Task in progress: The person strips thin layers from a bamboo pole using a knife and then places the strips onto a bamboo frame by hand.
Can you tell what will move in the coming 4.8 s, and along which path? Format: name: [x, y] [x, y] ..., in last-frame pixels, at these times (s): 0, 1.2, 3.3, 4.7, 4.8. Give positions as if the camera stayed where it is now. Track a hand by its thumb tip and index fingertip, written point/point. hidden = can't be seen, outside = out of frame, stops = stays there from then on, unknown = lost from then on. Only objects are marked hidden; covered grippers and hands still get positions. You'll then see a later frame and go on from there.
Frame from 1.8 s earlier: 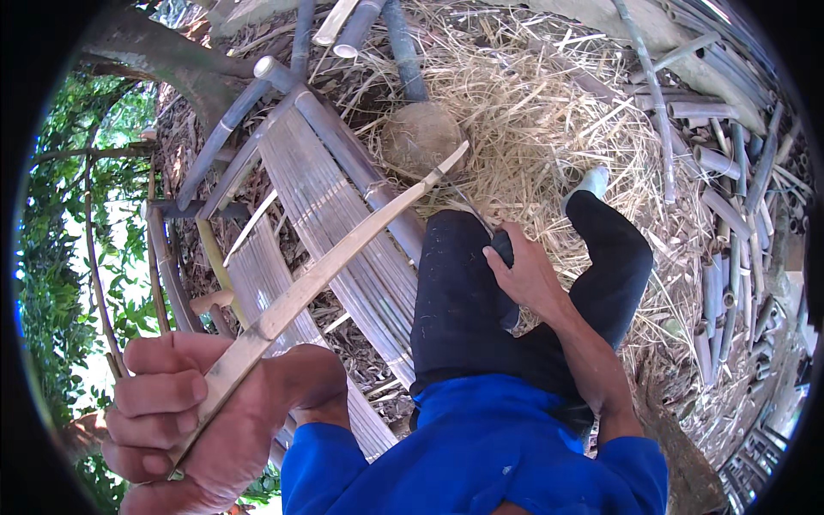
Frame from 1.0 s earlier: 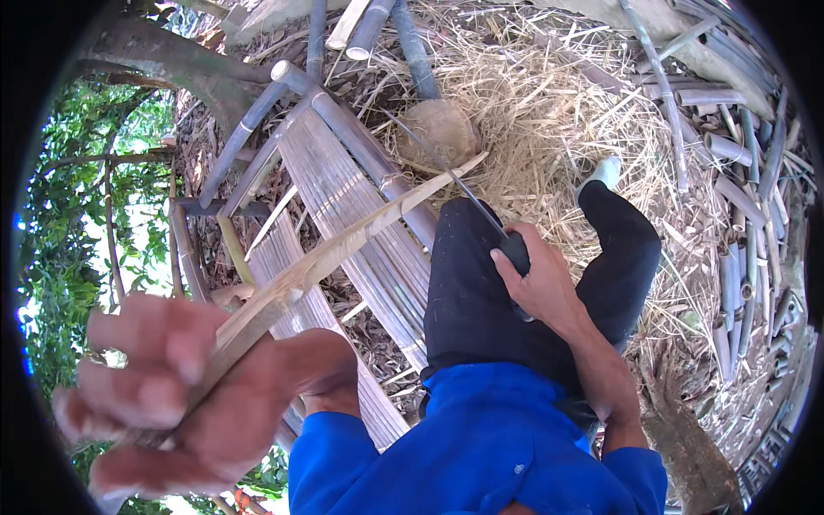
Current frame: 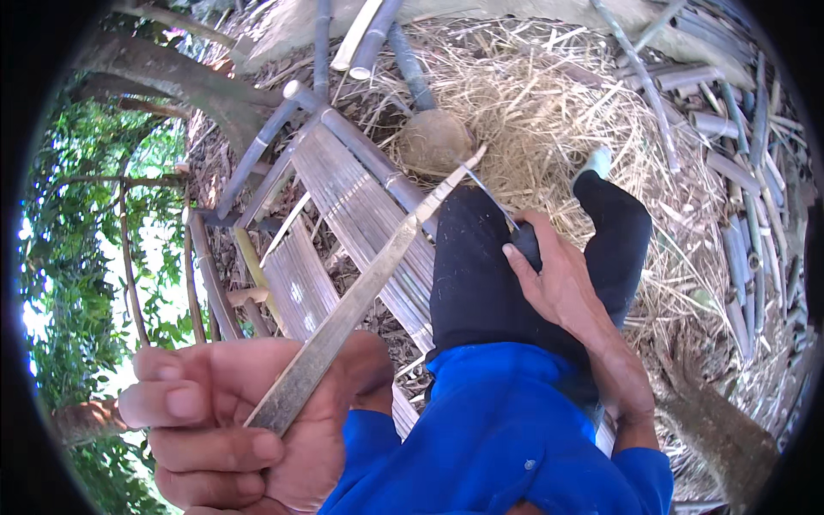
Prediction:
long pale bamboo strip: [345, 319] [469, 357] [330, 190] [359, 169] [358, 173]
large knife with black handle: [487, 193] [494, 227] [415, 170] [430, 153] [376, 178]
left hand: [190, 498]/[257, 463] outside/[375, 504] [180, 280]/[233, 230] [212, 168]/[263, 139] [222, 171]/[269, 141]
right hand: [524, 249]/[536, 220] [519, 282]/[537, 265] [434, 199]/[441, 180] [457, 165]/[463, 151] [447, 180]/[449, 163]

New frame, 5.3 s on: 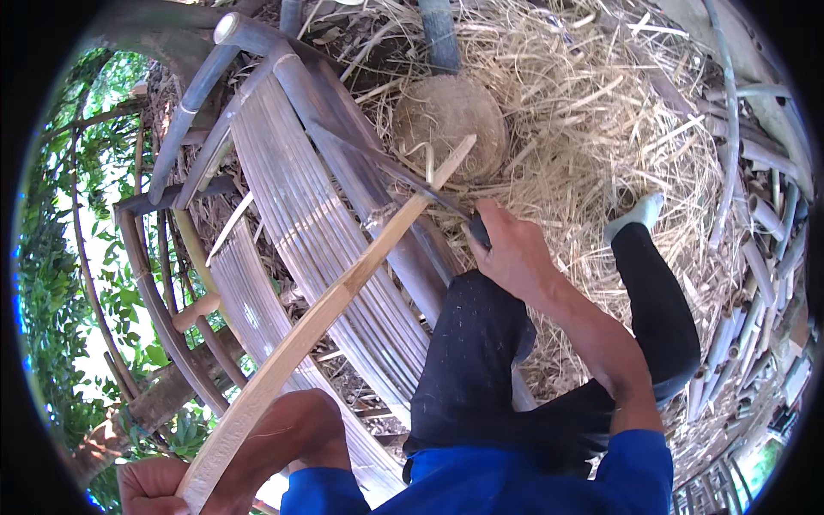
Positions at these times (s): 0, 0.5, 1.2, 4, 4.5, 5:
long pale bamboo strip: [299, 345] [326, 337] [313, 340] hidden hidden [323, 301]
large knife with black handle: [412, 182] [490, 155] [426, 169] [419, 155] [472, 145] [469, 142]
right hand: [465, 232]/[477, 214] [505, 185]/[515, 175] [469, 209]/[484, 201] [469, 196]/[481, 172] [483, 185]/[496, 175] [490, 184]/[498, 171]

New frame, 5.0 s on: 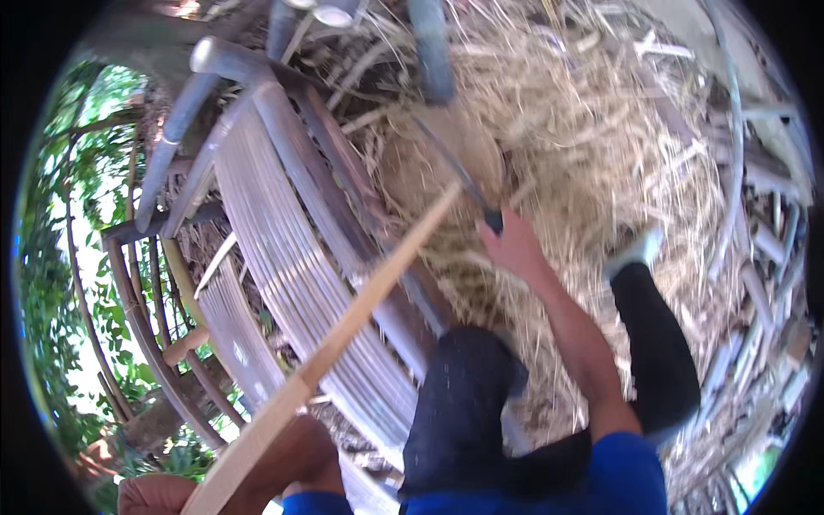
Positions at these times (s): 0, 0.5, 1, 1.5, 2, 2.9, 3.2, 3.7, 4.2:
long pale bamboo strip: [306, 377] [202, 500] outside outside [260, 493] [219, 500] outside outside [263, 505]
large knife with black handle: [461, 175] [458, 217] [284, 385] [297, 349] [308, 322] [457, 237] [242, 460] [264, 426] [312, 344]
right hand: [484, 221]/[492, 206] [491, 294]/[503, 278] [414, 450]/[415, 439] [411, 433]/[413, 424] [430, 370]/[442, 364] [483, 288]/[493, 272] [393, 476]/[401, 474] [401, 445]/[416, 443] [420, 378]/[420, 369]

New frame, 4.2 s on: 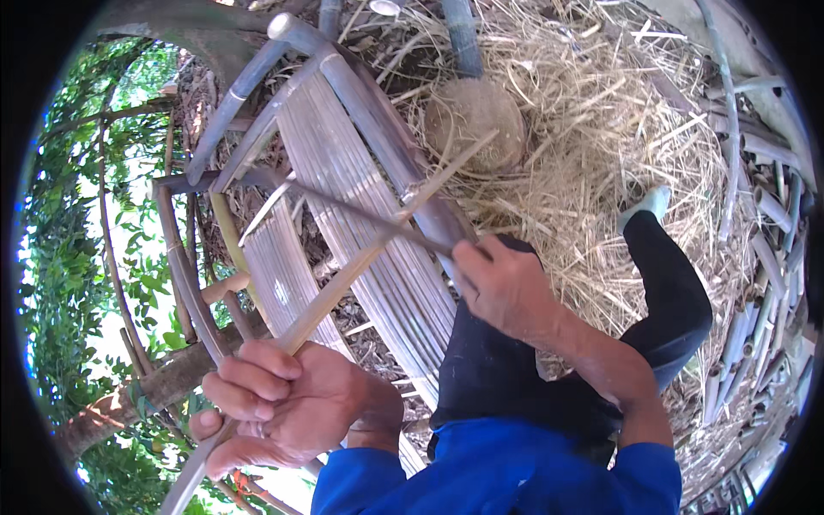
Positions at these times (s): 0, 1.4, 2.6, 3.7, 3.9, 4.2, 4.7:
long pale bamboo strip: [315, 312] [310, 299] [321, 275] [361, 272] [366, 267] [389, 252] [393, 261]
large knife with black handle: [380, 223] [327, 264] [498, 148] [439, 164] [510, 156] [480, 164] [516, 158]
left hand: [211, 475]/[220, 422] [183, 448]/[138, 389] [170, 464]/[173, 416] [222, 494]/[233, 436] [221, 494]/[230, 439] [212, 482]/[249, 449] [202, 455]/[234, 461]
right hand: [467, 261]/[468, 250] [449, 300]/[445, 285] [519, 191]/[526, 180] [498, 217]/[502, 203] [525, 202]/[529, 193] [508, 202]/[515, 194] [525, 186]/[531, 181]

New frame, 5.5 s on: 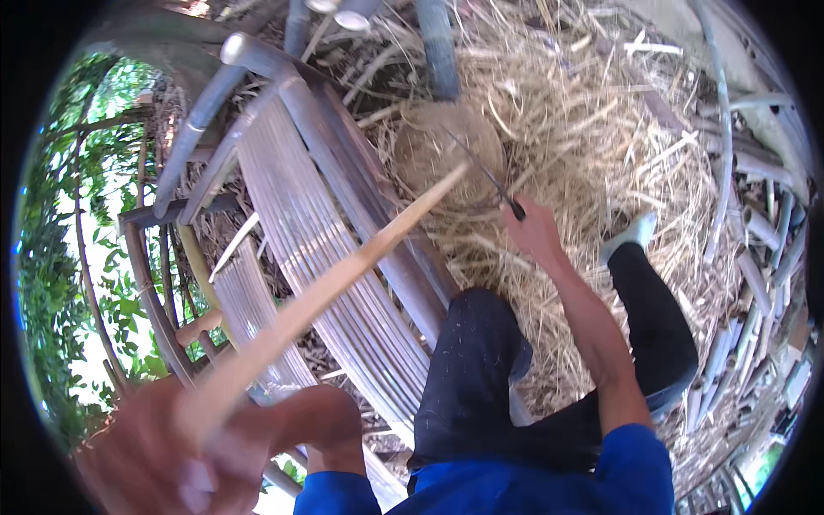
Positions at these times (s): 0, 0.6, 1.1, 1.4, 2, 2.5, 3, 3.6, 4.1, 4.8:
long pale bamboo strip: [309, 304] hidden [460, 486] [475, 470] [540, 393] [479, 425] [527, 429] [495, 433] [491, 423] [472, 440]
large knife with black handle: [484, 170] [737, 162] [457, 419] [446, 440] [759, 125] [457, 424] [750, 183] [471, 411] [550, 348] [478, 401]
right hand: [505, 210]/[514, 206] [707, 252]/[707, 266] [520, 473]/[580, 425] [502, 484]/[571, 441] [773, 242]/[753, 218] [485, 466]/[541, 425] [746, 307]/[733, 275] [504, 454]/[559, 421] [578, 404]/[626, 341] [524, 452]/[567, 413]

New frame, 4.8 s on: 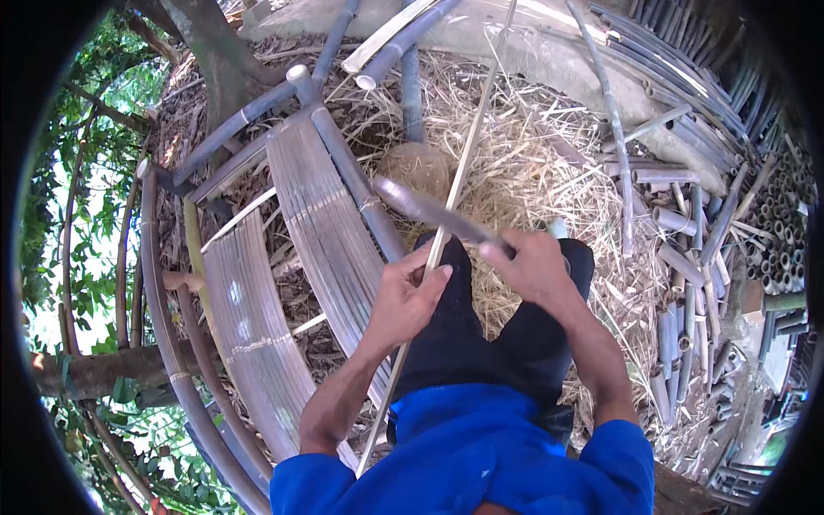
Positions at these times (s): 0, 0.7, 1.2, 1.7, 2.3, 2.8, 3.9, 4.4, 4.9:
long pale bamboo strip: [444, 232] [453, 259] [356, 241] [327, 212] [296, 272] [282, 302] [369, 241] [359, 252] [389, 258]
large knife with black handle: [444, 218] [541, 122] [587, 148] [496, 187] [411, 224] [422, 238] [535, 178] [546, 194] [317, 305]
left hand: [448, 269]/[449, 238] [427, 345]/[433, 318] [315, 297]/[308, 268] [157, 287]/[199, 240] unknown
right hand: [482, 248]/[507, 250] [556, 143]/[567, 167] [560, 140]/[555, 157] [475, 221]/[472, 224] [446, 261]/[444, 247] [452, 288]/[443, 243] [608, 446]/[532, 220] [532, 280]/[526, 238] [433, 311]/[437, 300]

